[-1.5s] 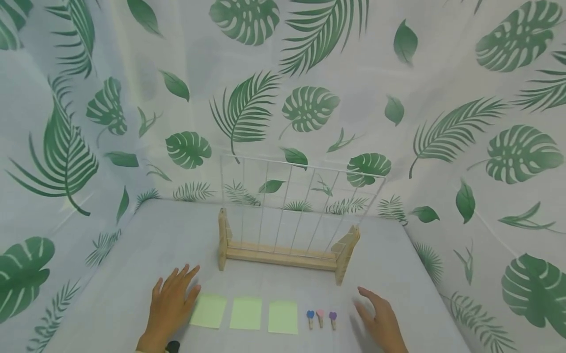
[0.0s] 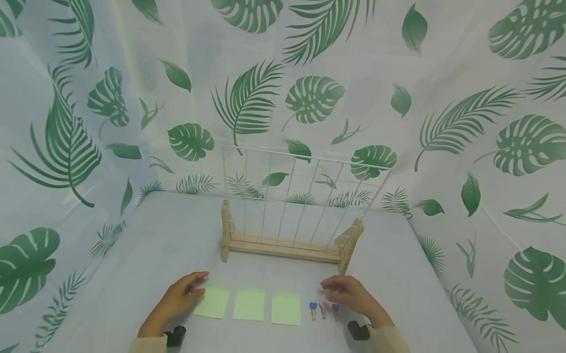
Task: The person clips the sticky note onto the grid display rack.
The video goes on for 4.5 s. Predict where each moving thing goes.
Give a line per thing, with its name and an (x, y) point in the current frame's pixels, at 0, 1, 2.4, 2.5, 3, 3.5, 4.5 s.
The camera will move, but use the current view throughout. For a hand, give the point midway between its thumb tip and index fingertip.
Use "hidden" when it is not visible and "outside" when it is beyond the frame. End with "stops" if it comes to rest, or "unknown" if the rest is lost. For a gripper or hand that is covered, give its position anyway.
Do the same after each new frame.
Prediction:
light green sticky note: (212, 302) (212, 302) (209, 295) (209, 294) (209, 292) (212, 286) (218, 276)
blue heart clothespin: (313, 309) (313, 309) (317, 291) (317, 290) (318, 283) (317, 276) (313, 261)
left hand: (218, 281) (218, 286) (211, 280) (212, 279) (213, 275) (215, 268) (220, 259)
right hand: (332, 290) (321, 303) (327, 289) (327, 288) (327, 282) (326, 274) (322, 260)

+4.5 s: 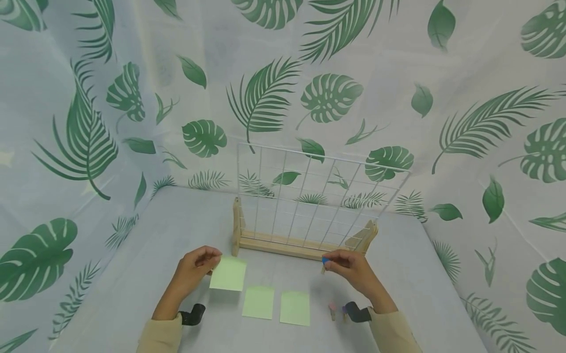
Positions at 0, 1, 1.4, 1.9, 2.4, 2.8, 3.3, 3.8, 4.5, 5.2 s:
light green sticky note: (228, 274) (235, 264) (238, 259) (242, 254) (246, 249) (248, 243) (252, 238) (256, 230) (260, 218) (264, 207)
blue heart clothespin: (325, 263) (322, 252) (321, 247) (318, 243) (316, 238) (314, 233) (313, 227) (310, 222) (304, 213) (299, 208)
left hand: (230, 256) (236, 246) (239, 240) (242, 236) (245, 231) (248, 225) (251, 221) (255, 212) (257, 200) (262, 189)
right hand: (333, 262) (331, 251) (329, 246) (328, 241) (326, 236) (324, 229) (323, 224) (320, 221) (315, 212) (310, 206)

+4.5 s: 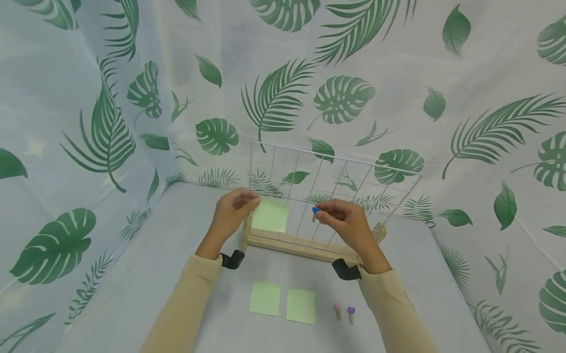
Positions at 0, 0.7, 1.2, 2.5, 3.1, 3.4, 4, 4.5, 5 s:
light green sticky note: (271, 216) (275, 205) (277, 199) (278, 190) (278, 185) (280, 184) (280, 182) stops
blue heart clothespin: (315, 212) (310, 207) (307, 203) (303, 188) (299, 178) (298, 175) (292, 165) (286, 163) (285, 161)
left hand: (269, 198) (273, 187) (275, 183) (276, 172) (277, 167) (278, 166) stops
right hand: (326, 212) (321, 206) (319, 201) (315, 186) (312, 176) (310, 172) (306, 162) (296, 160) (299, 158)

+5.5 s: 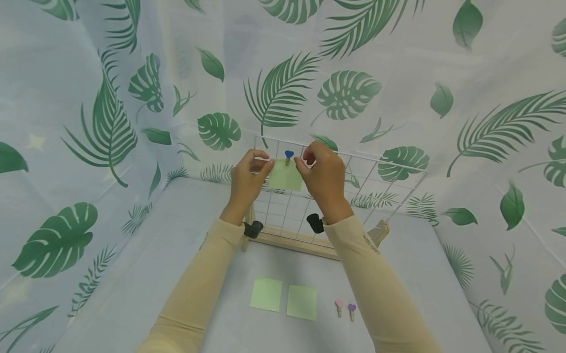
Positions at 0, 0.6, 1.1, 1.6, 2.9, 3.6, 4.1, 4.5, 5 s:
left hand: (281, 160) (281, 168) (285, 176) (288, 190) (285, 210) (279, 225) (277, 235) (276, 241) (275, 248)
right hand: (311, 159) (312, 170) (317, 182) (326, 193) (341, 216) (349, 232) (351, 243) (351, 250) (354, 255)

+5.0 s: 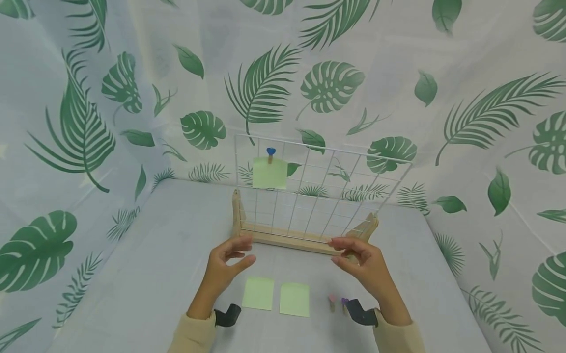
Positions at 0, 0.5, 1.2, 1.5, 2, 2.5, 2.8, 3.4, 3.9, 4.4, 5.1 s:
left hand: (263, 247) (263, 253) (265, 262) (265, 264) (266, 267) (265, 269) (264, 270) (263, 273) (260, 275) stops
right hand: (341, 250) (343, 257) (345, 265) (344, 268) (346, 272) (343, 276) (343, 279) (343, 285) (343, 291) (341, 294) (341, 297)

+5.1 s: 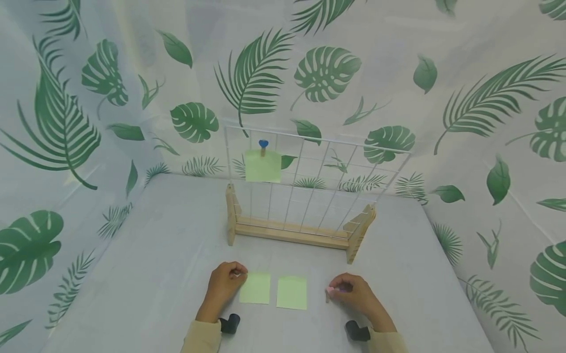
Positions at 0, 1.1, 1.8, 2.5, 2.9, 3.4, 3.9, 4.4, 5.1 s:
light green sticky note: (256, 287) (252, 283) (258, 281) (263, 282) (263, 282) (264, 282) (266, 278) (272, 269) (274, 264)
pink heart clothespin: (329, 292) (331, 283) (335, 273) (338, 267) (340, 263) (341, 260) (339, 258) (338, 251) (336, 247)
left hand: (255, 273) (252, 267) (258, 267) (263, 267) (263, 267) (264, 267) (267, 262) (270, 254) (273, 248)
right hand: (338, 290) (341, 280) (344, 269) (346, 263) (347, 259) (347, 256) (346, 253) (344, 248) (343, 244)

